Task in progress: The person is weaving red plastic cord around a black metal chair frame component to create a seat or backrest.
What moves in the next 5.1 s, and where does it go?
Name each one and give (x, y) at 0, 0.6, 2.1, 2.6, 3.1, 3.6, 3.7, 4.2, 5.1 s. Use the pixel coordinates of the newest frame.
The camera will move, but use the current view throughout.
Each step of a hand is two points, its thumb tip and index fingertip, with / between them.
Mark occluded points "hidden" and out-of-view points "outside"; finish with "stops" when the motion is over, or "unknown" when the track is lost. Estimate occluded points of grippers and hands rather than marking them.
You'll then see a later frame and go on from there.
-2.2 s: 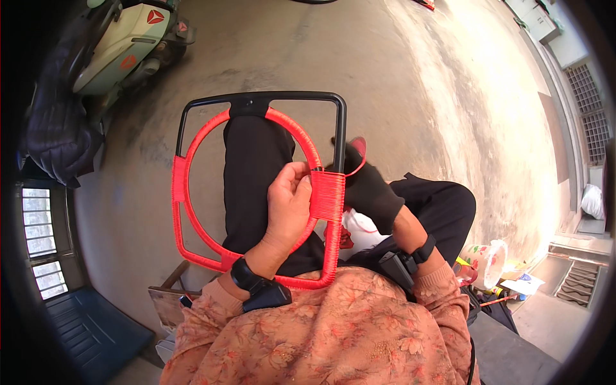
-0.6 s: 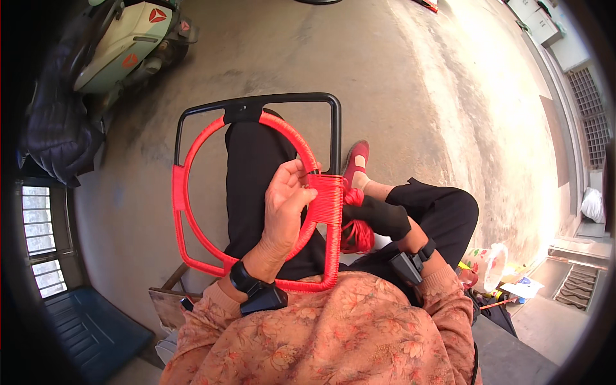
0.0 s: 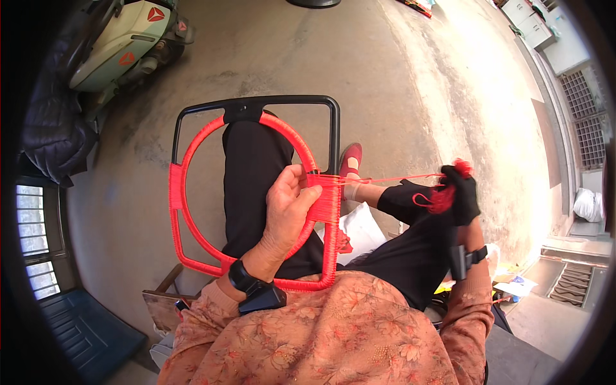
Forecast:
bundle of red plastic cord: (448, 188) (372, 187) (372, 181) (360, 181) (360, 182) (358, 181) (358, 182) stops
left hand: (317, 188)/(318, 170) (307, 174)/(311, 176) (325, 183)/(339, 183) (318, 188)/(311, 178) (319, 187)/(309, 180) (319, 186)/(309, 180) (320, 187)/(310, 180) (320, 187)/(310, 186) (310, 178)/(315, 180)
right hand: (449, 170)/(444, 170) (356, 180)/(349, 172) (381, 155)/(377, 166) (343, 166)/(341, 177) (342, 168)/(343, 179) (341, 169)/(340, 181) (342, 169)/(340, 180) (344, 171)/(339, 182) (342, 173)/(341, 185)

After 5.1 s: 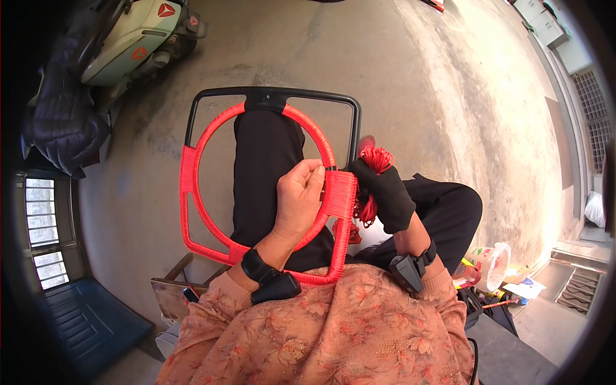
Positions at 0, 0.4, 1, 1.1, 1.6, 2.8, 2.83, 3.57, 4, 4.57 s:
left hand: (323, 166)/(328, 168) (323, 167)/(329, 165) (323, 165)/(326, 166) (322, 161)/(327, 163) (327, 166)/(334, 173) (331, 165)/(339, 175) stops

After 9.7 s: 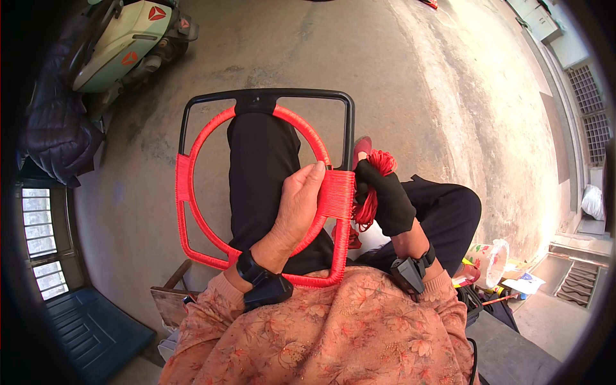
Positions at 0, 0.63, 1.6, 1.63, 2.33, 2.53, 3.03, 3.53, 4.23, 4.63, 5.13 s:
bundle of red plastic cord: (372, 181) (401, 188) (478, 189) (469, 185) (422, 186) (411, 167) (326, 138) (311, 155) (320, 157) (437, 160) (457, 196)
left hand: (322, 164)/(336, 177) (323, 163)/(337, 175) (346, 181)/(354, 180) (348, 180)/(356, 181) (356, 178)/(354, 190) (341, 162)/(346, 164) (314, 164)/(317, 153) (334, 177)/(337, 166) (314, 171)/(329, 165) (309, 165)/(330, 161) (321, 170)/(332, 164)
right hand: (362, 164)/(361, 175) (405, 156)/(391, 158) (491, 182)/(488, 171) (475, 174)/(474, 160) (419, 186)/(422, 169) (419, 177)/(424, 155) (369, 157)/(372, 141) (350, 174)/(343, 165) (358, 169)/(353, 166) (463, 166)/(454, 156) (473, 172)/(466, 164)

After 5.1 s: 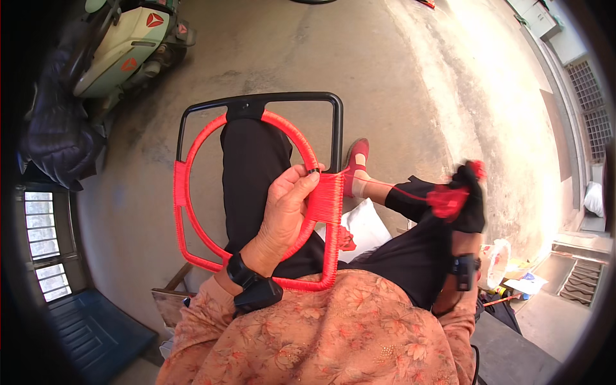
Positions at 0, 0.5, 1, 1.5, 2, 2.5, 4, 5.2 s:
bundle of red plastic cord: (452, 196) (412, 191) (366, 196) (389, 191) (356, 185) (314, 178) (374, 170) (358, 119)
left hand: (310, 173)/(322, 167) (307, 175)/(317, 170) (314, 175)/(321, 174) (318, 172)/(329, 171) (316, 179)/(324, 175) (307, 187)/(301, 173) (302, 166)/(317, 168) (319, 182)/(313, 177)
right hand: (469, 172)/(461, 164) (423, 158)/(412, 156) (350, 183)/(344, 193) (376, 176)/(375, 176) (322, 199)/(320, 174) (310, 191)/(309, 154) (397, 130)/(386, 137) (337, 110)/(333, 117)

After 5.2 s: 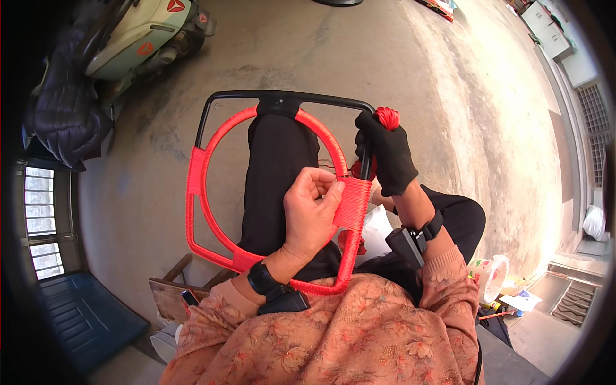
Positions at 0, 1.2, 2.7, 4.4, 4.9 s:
black metal chair frame wrapped in red cord: (275, 187) (278, 186) (277, 186) (236, 181) (208, 205)
bundle of red plastic cord: (382, 127) (386, 146) (495, 200) (332, 172) (222, 257)
left hand: (340, 185)/(334, 179) (336, 175)/(337, 166) (335, 174)/(339, 171) (205, 170)/(246, 156) (178, 210)/(223, 187)
right hand: (363, 116)/(358, 122) (374, 119)/(373, 128) (509, 201)/(505, 187) (314, 178)/(312, 161) (224, 242)/(196, 221)

